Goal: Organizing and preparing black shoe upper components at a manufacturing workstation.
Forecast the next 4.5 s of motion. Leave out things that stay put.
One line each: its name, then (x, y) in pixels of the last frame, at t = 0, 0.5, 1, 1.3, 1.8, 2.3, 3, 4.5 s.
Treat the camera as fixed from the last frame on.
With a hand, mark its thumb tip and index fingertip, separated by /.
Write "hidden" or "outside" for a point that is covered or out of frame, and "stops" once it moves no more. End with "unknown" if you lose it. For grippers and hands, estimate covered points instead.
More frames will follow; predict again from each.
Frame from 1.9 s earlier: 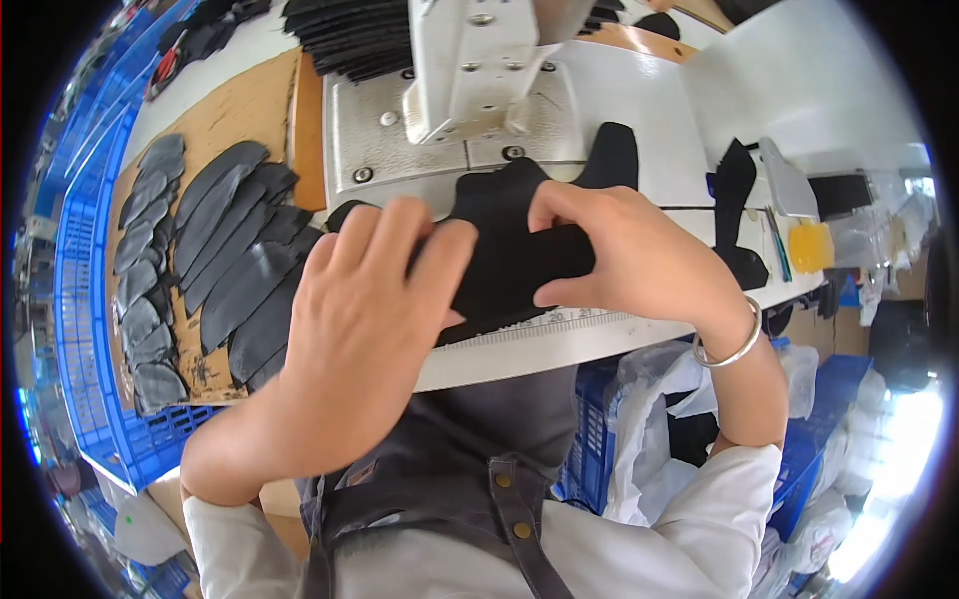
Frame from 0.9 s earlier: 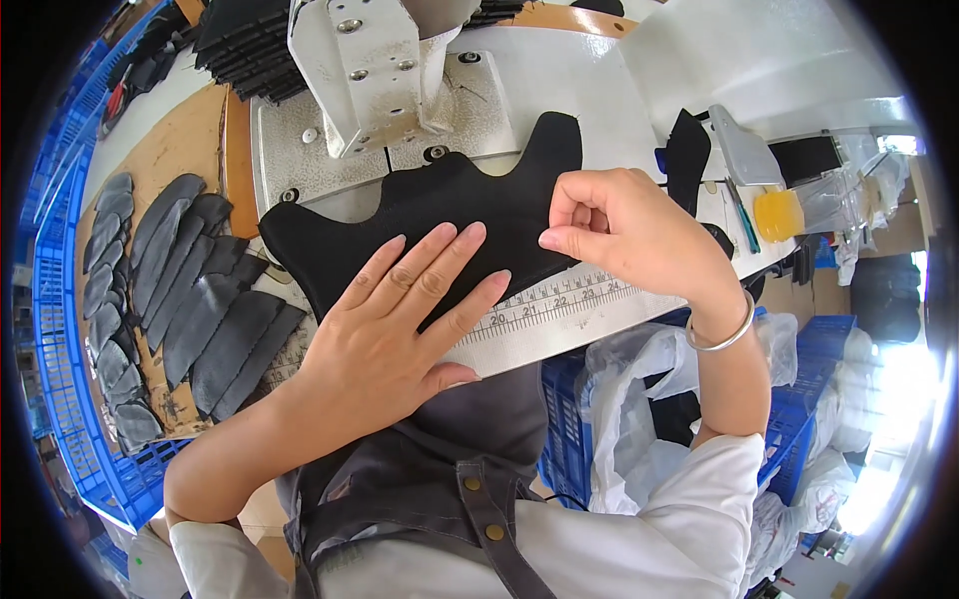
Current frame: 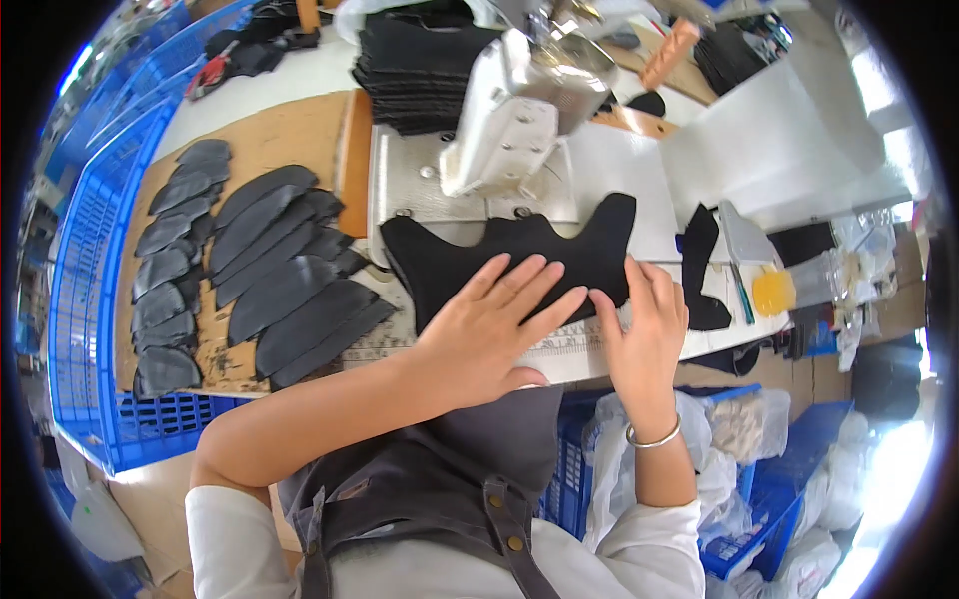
large black shoe upper panel: (509, 255) (412, 262) (496, 46) (418, 47) (418, 47) (418, 47) (418, 47) hidden
small black oval reinforcement piece: (521, 297) (428, 324) hidden hidden hidden hidden hidden hidden
small black oval reinforcement piece: hidden hidden hidden hidden (270, 229) (72, 226) (496, 312) (522, 299)
left hand: (534, 380)/(580, 292) (327, 309)/(347, 209) (491, 69)/(507, 48) (337, 149)/(302, 123) (276, 201)/(262, 205) (58, 234)/(70, 223) (422, 304)/(430, 210) (520, 328)/(476, 302)
right hand: (597, 295)/(630, 259) (586, 358)/(625, 262) (540, 321)/(535, 290) (546, 317)/(540, 290) (375, 309)/(356, 230) (280, 240)/(297, 168) (527, 318)/(524, 288) (546, 328)/(551, 291)

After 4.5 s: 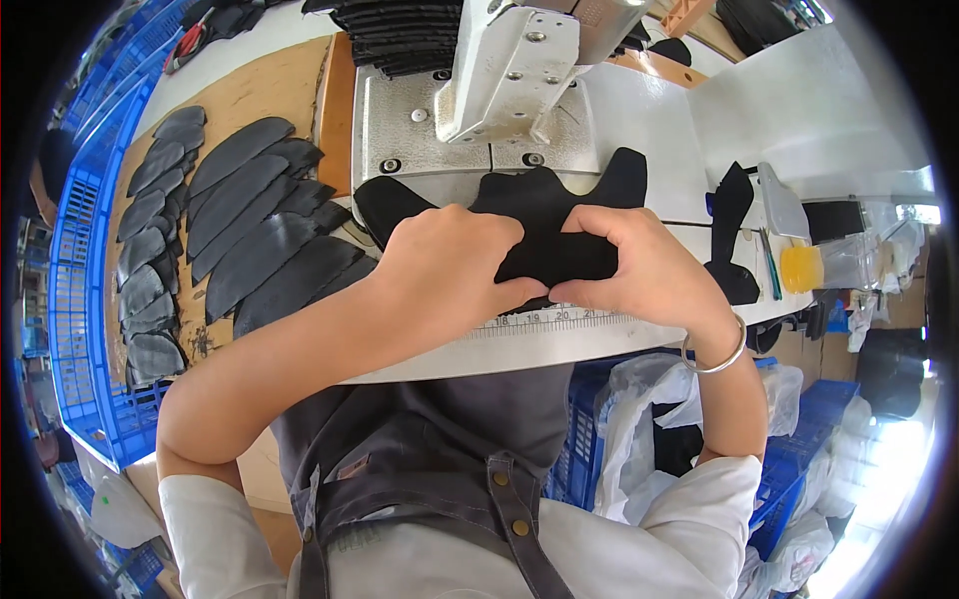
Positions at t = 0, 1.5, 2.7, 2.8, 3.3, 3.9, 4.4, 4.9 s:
large black shoe upper panel: (527, 232) (527, 232) (527, 232) (527, 232) (527, 232) (527, 232) (527, 232) (516, 216)
small black oval reinforcement piece: (536, 261) (513, 269) (503, 272) (504, 272) (507, 271) (539, 265) (544, 267) (525, 254)
left hand: (533, 294)/(483, 264) (483, 294)/(442, 275) (438, 326)/(445, 302) (437, 325)/(441, 308) (454, 328)/(459, 311) (532, 366)/(573, 265) (531, 366)/(579, 283) (572, 352)/(613, 240)
right hand: (563, 294)/(570, 251) (564, 294)/(573, 238) (561, 293)/(572, 235) (560, 293)/(571, 233) (558, 288)/(570, 229) (601, 258)/(626, 260) (603, 267)/(643, 258) (621, 258)/(658, 219)

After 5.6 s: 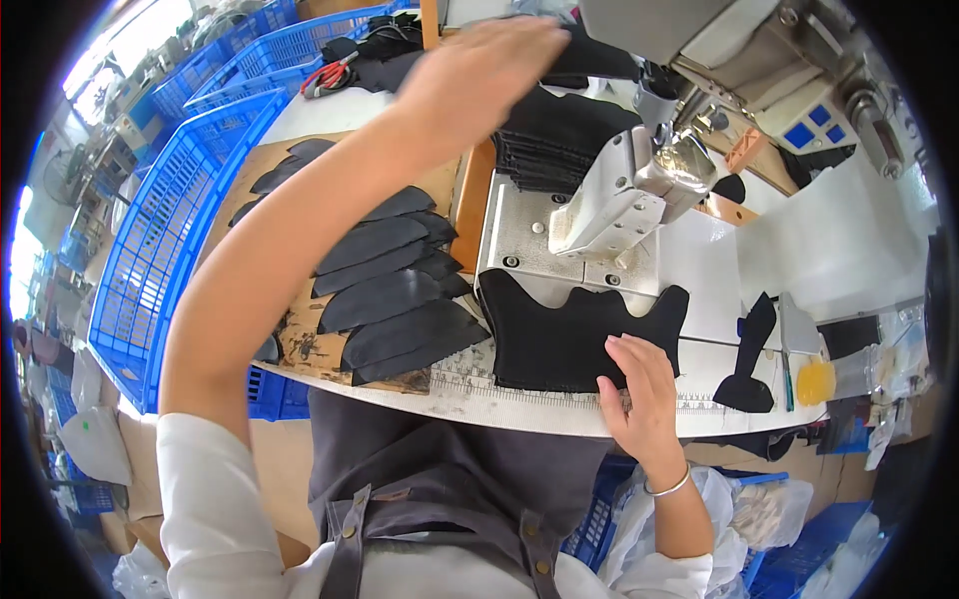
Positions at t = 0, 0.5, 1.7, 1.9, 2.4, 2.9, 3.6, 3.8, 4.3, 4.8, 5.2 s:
large black shoe upper panel: (547, 57) (555, 117) stops
small black oval reinforcement piece: hidden (381, 242) (363, 250) (286, 211) (355, 303) (591, 354) (595, 356) (595, 355) (584, 356) (579, 359) (573, 356)
left hand: (509, 76)/(556, 39) (495, 158)/(489, 148) (408, 235)/(408, 221) (264, 201)/(265, 198) (382, 331)/(378, 270) (573, 379)/(541, 356) (577, 384)/(534, 352) (580, 383)/(537, 353) (567, 376)/(538, 350) (556, 370)/(531, 351) (529, 368)/(508, 340)
right hand: (604, 383)/(611, 345) (612, 383)/(614, 354) (431, 299)/(437, 264) (418, 292)/(426, 253) (431, 353)/(404, 266) (613, 373)/(618, 349) (609, 380)/(621, 352) (609, 380)/(621, 352) (602, 388)/(620, 350) stops

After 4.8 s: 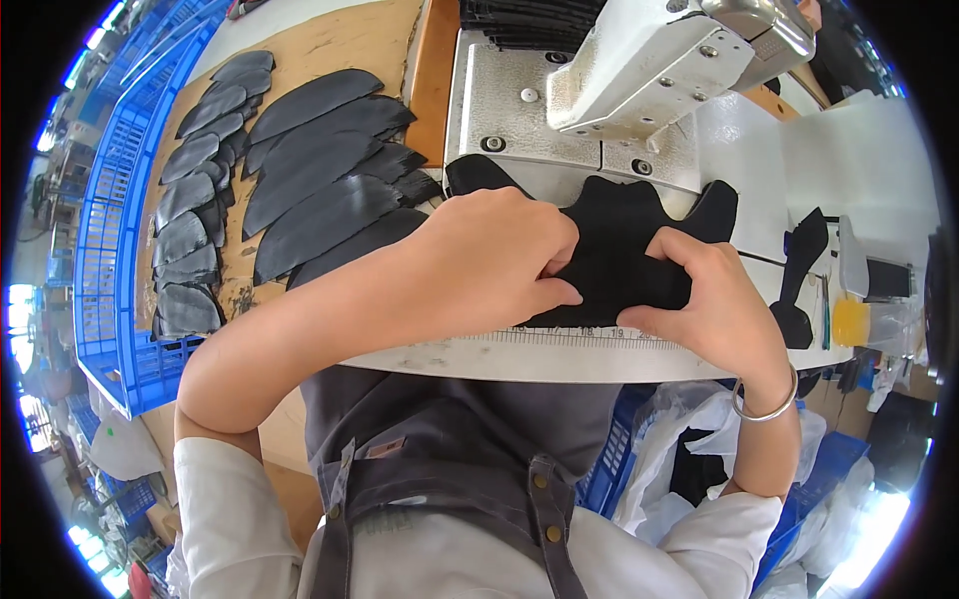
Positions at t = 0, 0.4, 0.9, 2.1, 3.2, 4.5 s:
large black shoe upper panel: (608, 247) (608, 247) (608, 247) (617, 230) outside outside
left hand: (565, 296)/(529, 272) (528, 295)/(494, 260) (590, 373)/(625, 259) (608, 360)/(664, 261) outside (382, 167)/(372, 141)
right hand: (632, 321)/(655, 266) (631, 315)/(654, 264) (661, 291)/(685, 284) (683, 295)/(730, 266) (628, 310)/(628, 285) (421, 218)/(402, 171)

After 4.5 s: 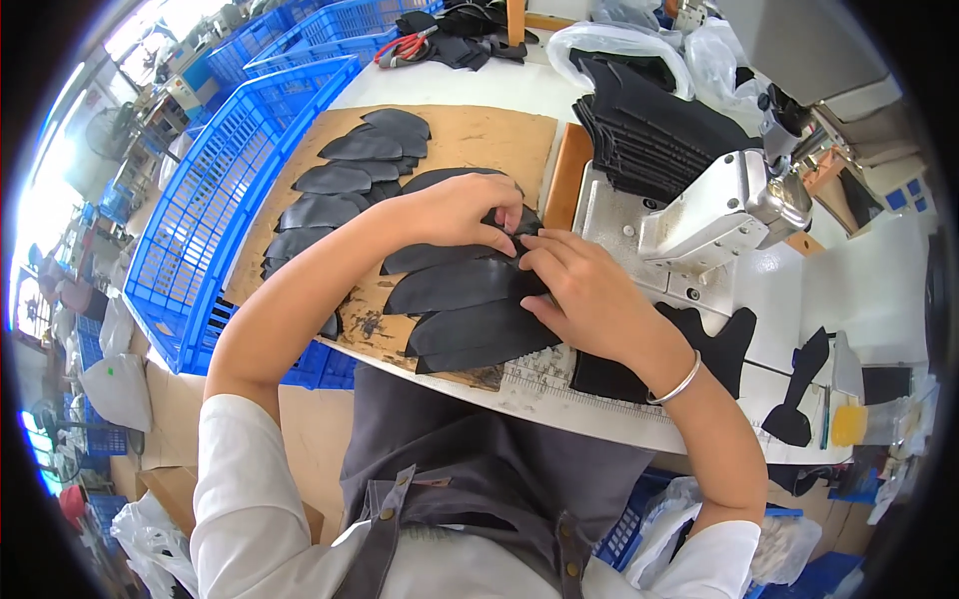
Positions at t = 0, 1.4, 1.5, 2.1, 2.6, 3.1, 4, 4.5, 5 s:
small black oval reinforcement piece: (450, 252) (659, 346) (670, 368) (670, 369) (668, 369) (653, 370) (678, 376) stops
left hand: (507, 253)/(502, 229) (632, 369)/(653, 312) (643, 378)/(637, 348) (648, 391)/(606, 360) (643, 391)/(606, 360) (625, 379)/(598, 356) (616, 423)/(673, 352) (626, 455)/(674, 392) (629, 454)/(674, 394)
right hand: (531, 300)/(528, 261) (667, 380)/(671, 360) (685, 385)/(686, 366) (672, 397)/(691, 369) (673, 394)/(690, 364) (668, 403)/(690, 365) (664, 396)/(687, 362) (705, 383)/(720, 393) (704, 388)/(724, 388)

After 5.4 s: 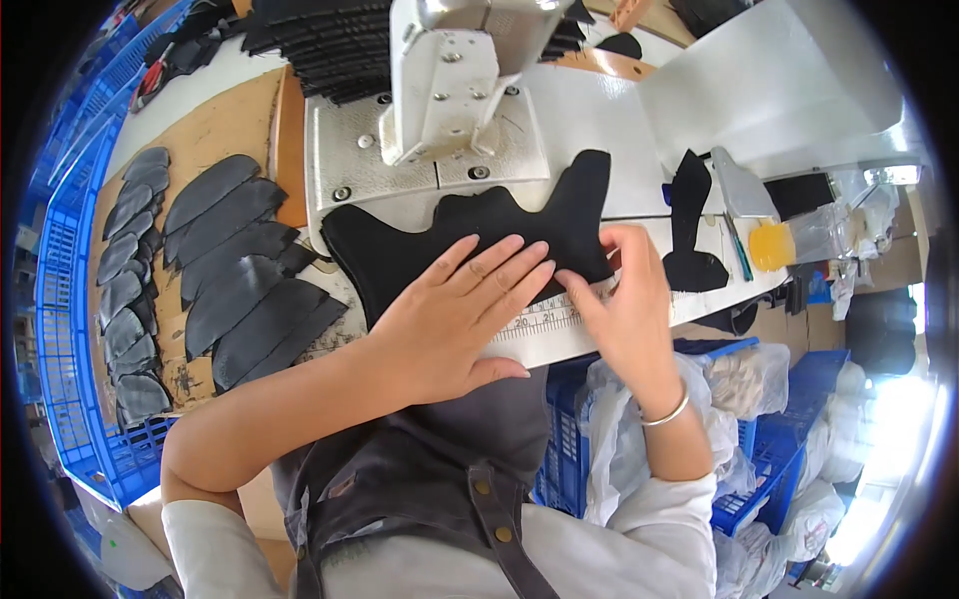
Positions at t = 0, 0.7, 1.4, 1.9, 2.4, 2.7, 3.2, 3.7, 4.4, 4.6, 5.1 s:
large black shoe upper panel: (474, 243) (185, 56) outside outside outside outside hidden hidden hidden hidden hidden
small black oval reinforcement piece: hidden (226, 306) (226, 306) (226, 310) (74, 383) (230, 388) (483, 282) (485, 282) (492, 285) (474, 289) (462, 289)
left hand: (515, 372)/(540, 269) (98, 177)/(122, 60) (270, 259)/(263, 234) (241, 278)/(227, 269) unknown
right hand: (563, 276)/(603, 244) (514, 306)/(525, 231) (471, 313)/(446, 285) (312, 324)/(271, 228) (277, 252)/(248, 186) (360, 385)/(321, 327) (516, 289)/(526, 278) (518, 301)/(523, 257) (515, 311)/(526, 258) (510, 312)/(524, 258) (514, 312)/(533, 259)

